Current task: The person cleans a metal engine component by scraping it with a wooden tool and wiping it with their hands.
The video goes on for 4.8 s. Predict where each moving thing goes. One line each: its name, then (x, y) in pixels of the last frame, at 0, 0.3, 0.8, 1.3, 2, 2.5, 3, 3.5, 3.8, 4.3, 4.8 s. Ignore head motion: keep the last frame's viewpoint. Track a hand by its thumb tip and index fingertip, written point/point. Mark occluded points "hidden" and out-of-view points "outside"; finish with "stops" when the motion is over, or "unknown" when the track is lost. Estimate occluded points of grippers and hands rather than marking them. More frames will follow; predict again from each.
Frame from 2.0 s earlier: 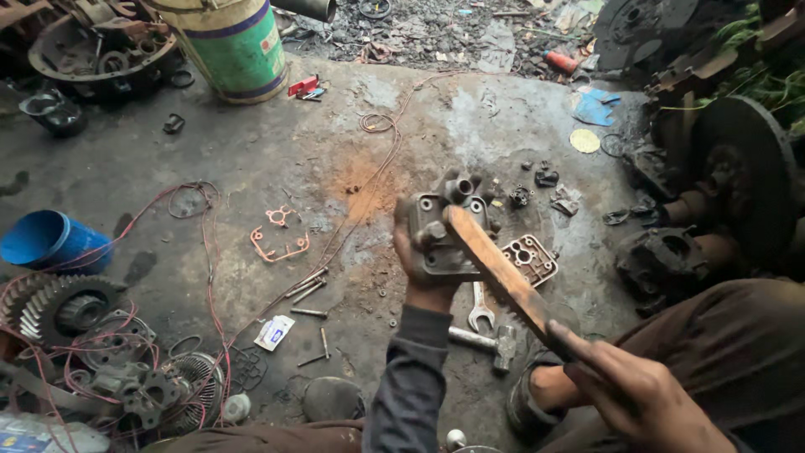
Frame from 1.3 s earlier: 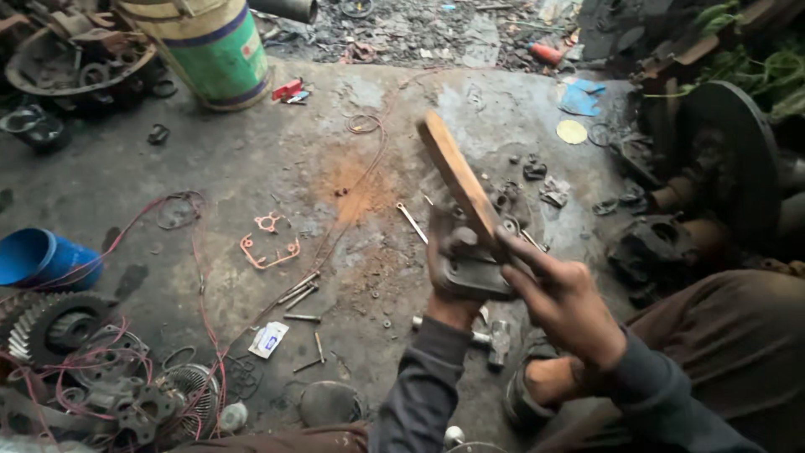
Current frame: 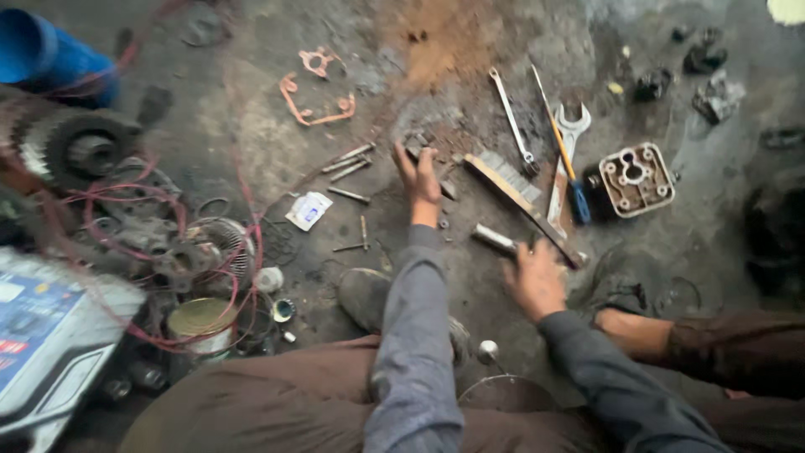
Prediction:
grey metal cylinder head cover with pipe fittings: (425, 170) (420, 164) (445, 163) (459, 165) (405, 175) (434, 155) (412, 145) (409, 141) (410, 133) (416, 138) (427, 128)
wooden-handled wire brush: (519, 205) (519, 205) (497, 212) (448, 203) stops
hammer with metal handle: (516, 248) (535, 253) (523, 307) (573, 210) (473, 196) (472, 202) (469, 191) (438, 152) (456, 140) (483, 164) (516, 191)
left hand: (423, 151)/(407, 143) (431, 158)/(406, 145) (463, 139)/(439, 132) (485, 141)/(463, 129) (378, 151)/(371, 153) (409, 147)/(413, 150) (408, 159)/(371, 157) (410, 162)/(383, 141) (405, 154)/(382, 138) (429, 164)/(414, 137) (437, 152)/(428, 141)
right hand: (510, 262)/(524, 239) (519, 233)/(509, 243) (528, 296)/(525, 305) (543, 230)/(554, 243) (465, 231)/(480, 238) (469, 231)/(481, 240) (471, 222)/(483, 231) (456, 171)/(456, 194) (460, 173)/(464, 188) (502, 182)/(501, 206) (487, 195)/(507, 185)

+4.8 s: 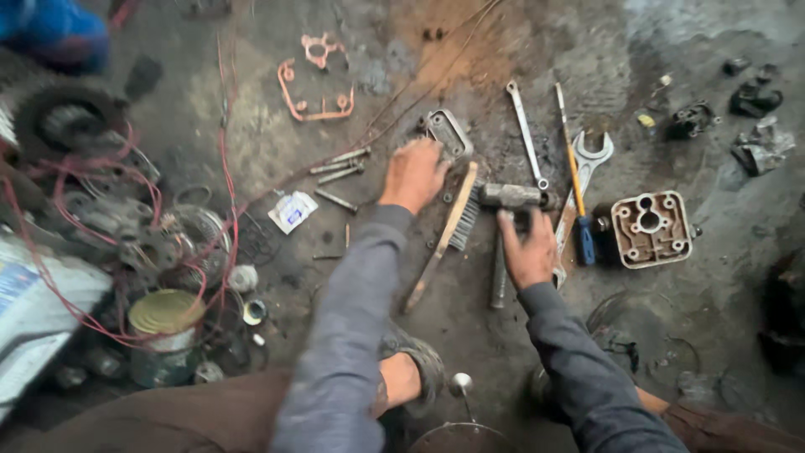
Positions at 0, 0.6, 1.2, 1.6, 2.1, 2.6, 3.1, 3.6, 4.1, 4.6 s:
grey metal cylinder head cover with pipe fittings: (443, 136) (524, 252) (511, 283) (488, 269) (458, 225) (433, 225) (396, 193) (372, 200) stops
hammer with metal handle: (506, 224) (506, 224) (506, 224) (506, 224) (506, 224) (506, 224) (508, 215) (435, 225) (429, 230) (433, 245)
left hand: (450, 164)/(442, 150) (529, 311)/(498, 310) (522, 320)/(500, 286) (465, 265)/(463, 260) (495, 281)/(444, 199) (420, 259)/(426, 214) (420, 195)/(410, 182) (396, 180)/(377, 174) (384, 184)/(376, 181) (381, 185)/(367, 178)
right hand: (499, 220)/(525, 209) (544, 175)/(496, 205) (513, 184)/(470, 212) (503, 186)/(472, 220) (472, 209)/(442, 197) (454, 220)/(450, 216) (505, 228)/(530, 233) (461, 221)/(462, 241) (459, 235)/(459, 255) (457, 248)/(461, 261)

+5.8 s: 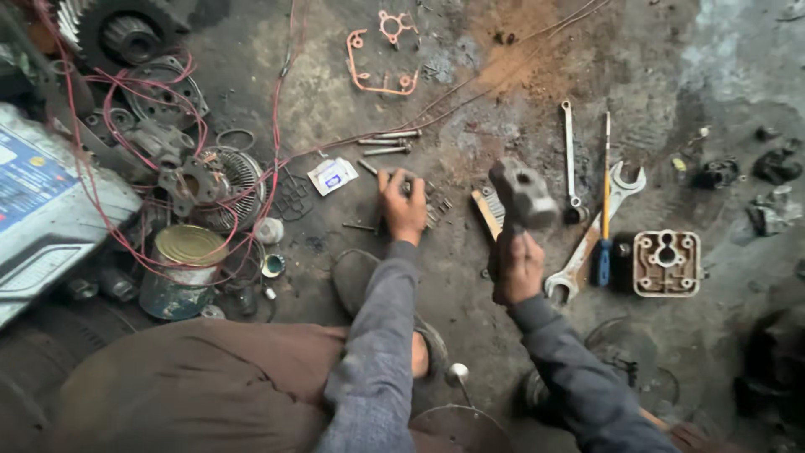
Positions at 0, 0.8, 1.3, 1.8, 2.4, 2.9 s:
grey metal cylinder head cover with pipe fittings: (407, 193) (401, 195) (408, 193) (592, 242) (550, 390) (464, 399)
hammer with metal handle: (517, 229) (485, 242) (487, 265) (487, 265) (487, 265) hidden
left hand: (418, 181)/(410, 181) (414, 181)/(402, 177) (393, 178)/(384, 176) (656, 326)/(648, 277) outside outside
right hand: (505, 244)/(501, 255) (488, 248)/(489, 261) (496, 245)/(505, 242) (597, 210)/(566, 205) (524, 318)/(487, 299) (448, 358)/(485, 340)

